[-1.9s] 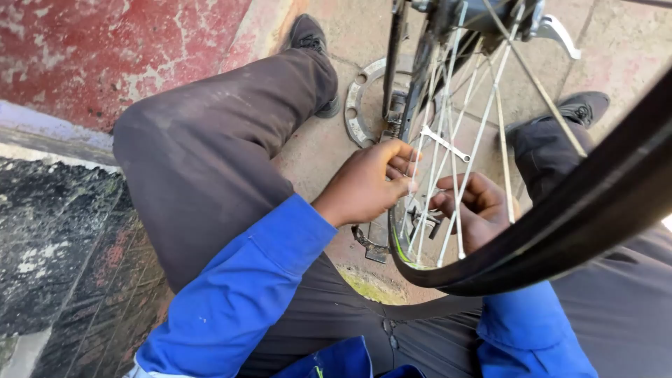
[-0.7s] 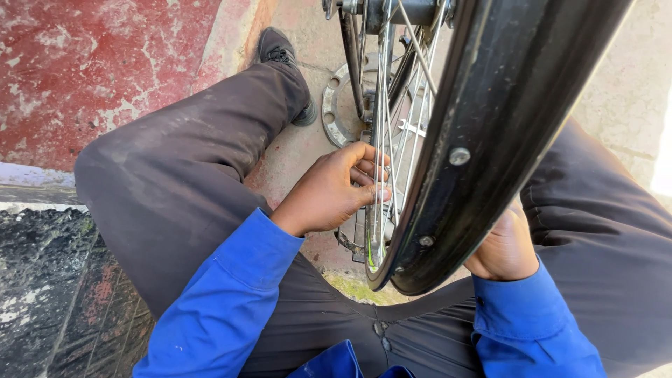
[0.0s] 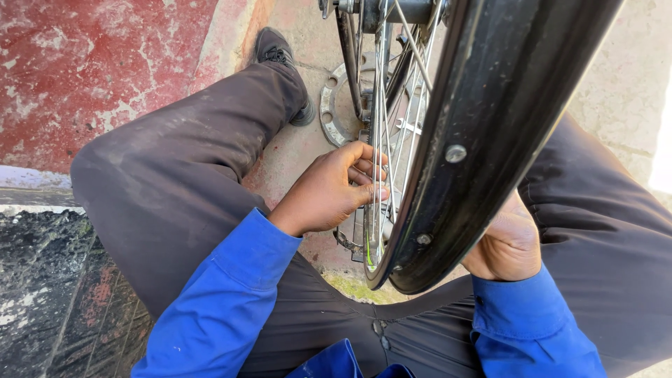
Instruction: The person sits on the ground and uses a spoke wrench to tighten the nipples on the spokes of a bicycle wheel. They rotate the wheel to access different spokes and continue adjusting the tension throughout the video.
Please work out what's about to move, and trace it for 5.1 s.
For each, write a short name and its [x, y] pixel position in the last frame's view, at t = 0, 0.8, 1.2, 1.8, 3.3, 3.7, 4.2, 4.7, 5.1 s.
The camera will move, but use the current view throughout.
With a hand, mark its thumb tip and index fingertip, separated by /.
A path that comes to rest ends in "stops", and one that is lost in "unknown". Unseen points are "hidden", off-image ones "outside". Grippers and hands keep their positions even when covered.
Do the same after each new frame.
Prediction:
black spoked bicycle wheel: [457, 131] [458, 131] [449, 131] [450, 129] [455, 123] [443, 121] [447, 119] [447, 120] [441, 121]
small round metal spoke wrench: [392, 213] [393, 213] hidden hidden [389, 215] [387, 217] [388, 221] [408, 201] [403, 206]
left hand: [382, 193]/[380, 168] [377, 193]/[380, 167] [377, 192]/[379, 165] [377, 192]/[380, 168] [381, 178]/[384, 173] [372, 166]/[381, 176] [377, 173]/[385, 166] [380, 181]/[392, 179] [383, 186]/[389, 170]
right hand: [434, 224]/[437, 207] [432, 228]/[434, 211] [418, 211]/[422, 196] [413, 214]/[418, 199] [390, 217]/[394, 200] [393, 229]/[394, 208] [394, 225]/[389, 205] [416, 191]/[421, 180] [395, 202]/[402, 194]

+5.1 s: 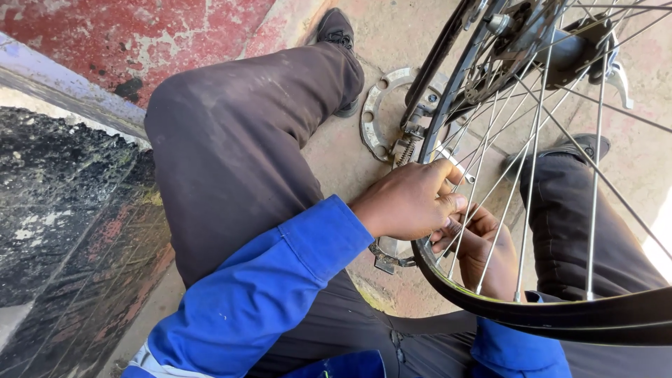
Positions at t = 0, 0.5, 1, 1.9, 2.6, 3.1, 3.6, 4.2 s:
small round metal spoke wrench: [446, 224] [440, 236] [441, 236] hidden hidden [437, 233] [442, 229] [441, 229]
left hand: [459, 202]/[458, 187] [456, 200]/[455, 184] [457, 200]/[455, 183] [460, 201]/[454, 184] [459, 205]/[456, 183] [473, 202]/[445, 154] [471, 203]/[444, 155] [477, 207]/[448, 158]
right hand: [441, 217]/[446, 212] [432, 222]/[449, 221] [430, 225]/[449, 217] [437, 222]/[457, 245] [439, 225]/[438, 234] [440, 225]/[444, 219] [454, 217]/[455, 213] [445, 213]/[443, 219]

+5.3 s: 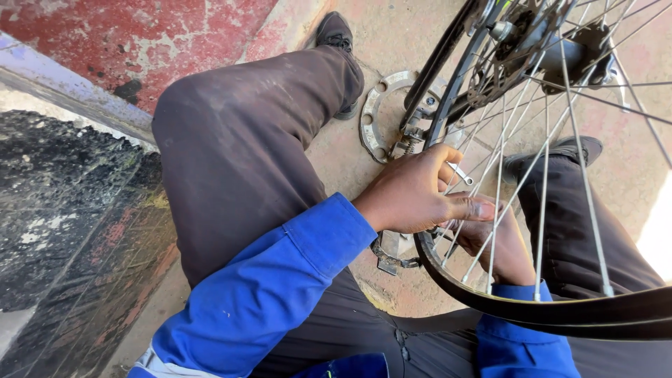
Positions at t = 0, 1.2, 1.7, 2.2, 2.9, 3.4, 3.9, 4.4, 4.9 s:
small round metal spoke wrench: hidden hidden [474, 200] [476, 207] [447, 229] hidden hidden hidden hidden
left hand: [488, 213]/[453, 164] [482, 210]/[450, 162] [453, 185]/[447, 140] [489, 196]/[451, 143] [525, 193]/[474, 160] [511, 200]/[468, 158] [507, 201]/[463, 157] [503, 198]/[462, 156] [507, 200]/[470, 157]
right hand: [443, 225]/[448, 221] [455, 201]/[468, 201] [474, 198]/[488, 194] [483, 203]/[495, 194] [444, 220]/[459, 217] [442, 238]/[449, 216] [438, 224]/[451, 223] [438, 199]/[444, 196] [427, 198]/[428, 195]

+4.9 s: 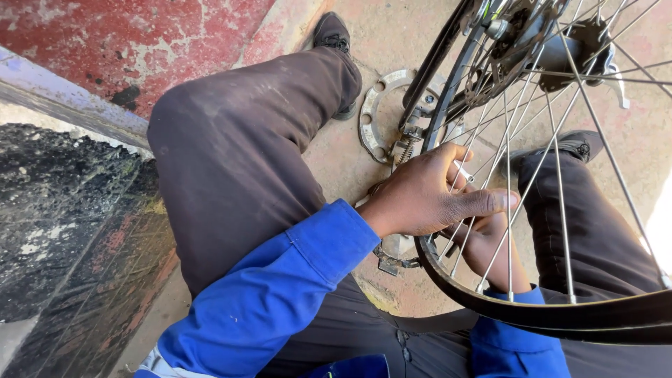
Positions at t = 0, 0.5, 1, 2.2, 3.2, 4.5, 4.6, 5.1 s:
black spoked bicycle wheel: [541, 163] [545, 163] [549, 160] [548, 169] [548, 167] [569, 170] [573, 171] [610, 172]
left hand: [505, 205]/[469, 160] [503, 203]/[463, 160] [502, 208]/[464, 166] [422, 200]/[421, 196] [406, 212]/[396, 212] [462, 166]/[456, 167] [474, 164]/[462, 184] [489, 103]/[469, 160]
right hand: [430, 198]/[431, 195] [463, 199]/[459, 191] [480, 198]/[477, 194] [443, 228]/[455, 212] [431, 234]/[433, 230] [436, 232]/[450, 206] [437, 231]/[449, 207] [436, 228]/[441, 217]

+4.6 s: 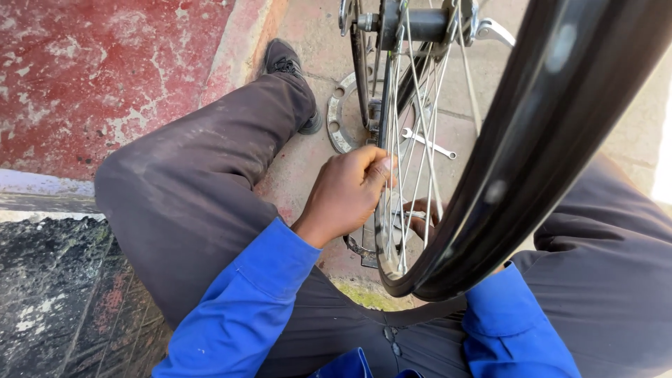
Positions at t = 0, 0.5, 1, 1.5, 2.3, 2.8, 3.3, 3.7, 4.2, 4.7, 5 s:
black spoked bicycle wheel: [483, 136] [482, 137] [477, 137] [474, 144] [480, 142] [469, 149] [474, 149] [474, 148] [468, 149] [472, 147] [476, 146]
left hand: [388, 159]/[390, 178] [343, 112]/[360, 163] [349, 115]/[364, 163] [348, 87]/[361, 116] [359, 80]/[379, 92] [333, 78]/[393, 102] [335, 76]/[366, 102] [397, 122]/[402, 129] [410, 121]/[417, 82] [388, 106]/[407, 119] [379, 107]/[394, 136]
right hand: [411, 223]/[418, 195] [408, 220]/[411, 208] [409, 221]/[409, 225] [417, 225]/[411, 221] [418, 223]/[408, 218] [422, 234]/[420, 228] [420, 228]/[416, 221] [427, 231]/[417, 225] [416, 229]/[417, 225] [416, 225]/[414, 225] [421, 228]/[415, 226]

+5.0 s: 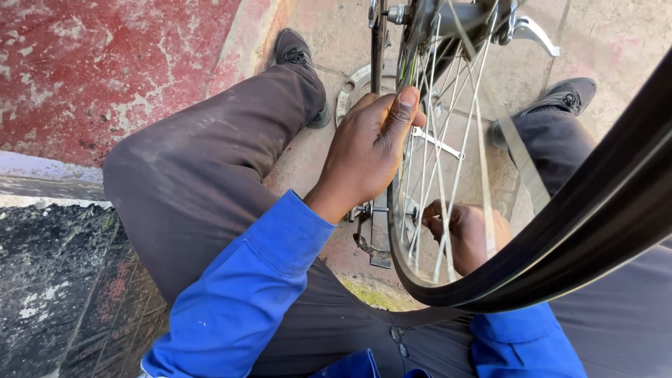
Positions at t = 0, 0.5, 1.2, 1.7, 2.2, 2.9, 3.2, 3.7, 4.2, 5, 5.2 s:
left hand: [409, 99]/[418, 132] [410, 111]/[414, 131] [407, 110]/[406, 128] [432, 121]/[410, 173] [396, 148]/[389, 154] [390, 124]/[391, 132] [400, 131]/[393, 141] [398, 129]/[391, 139] [398, 129]/[393, 139] [399, 108]/[399, 136] [397, 103]/[398, 134]

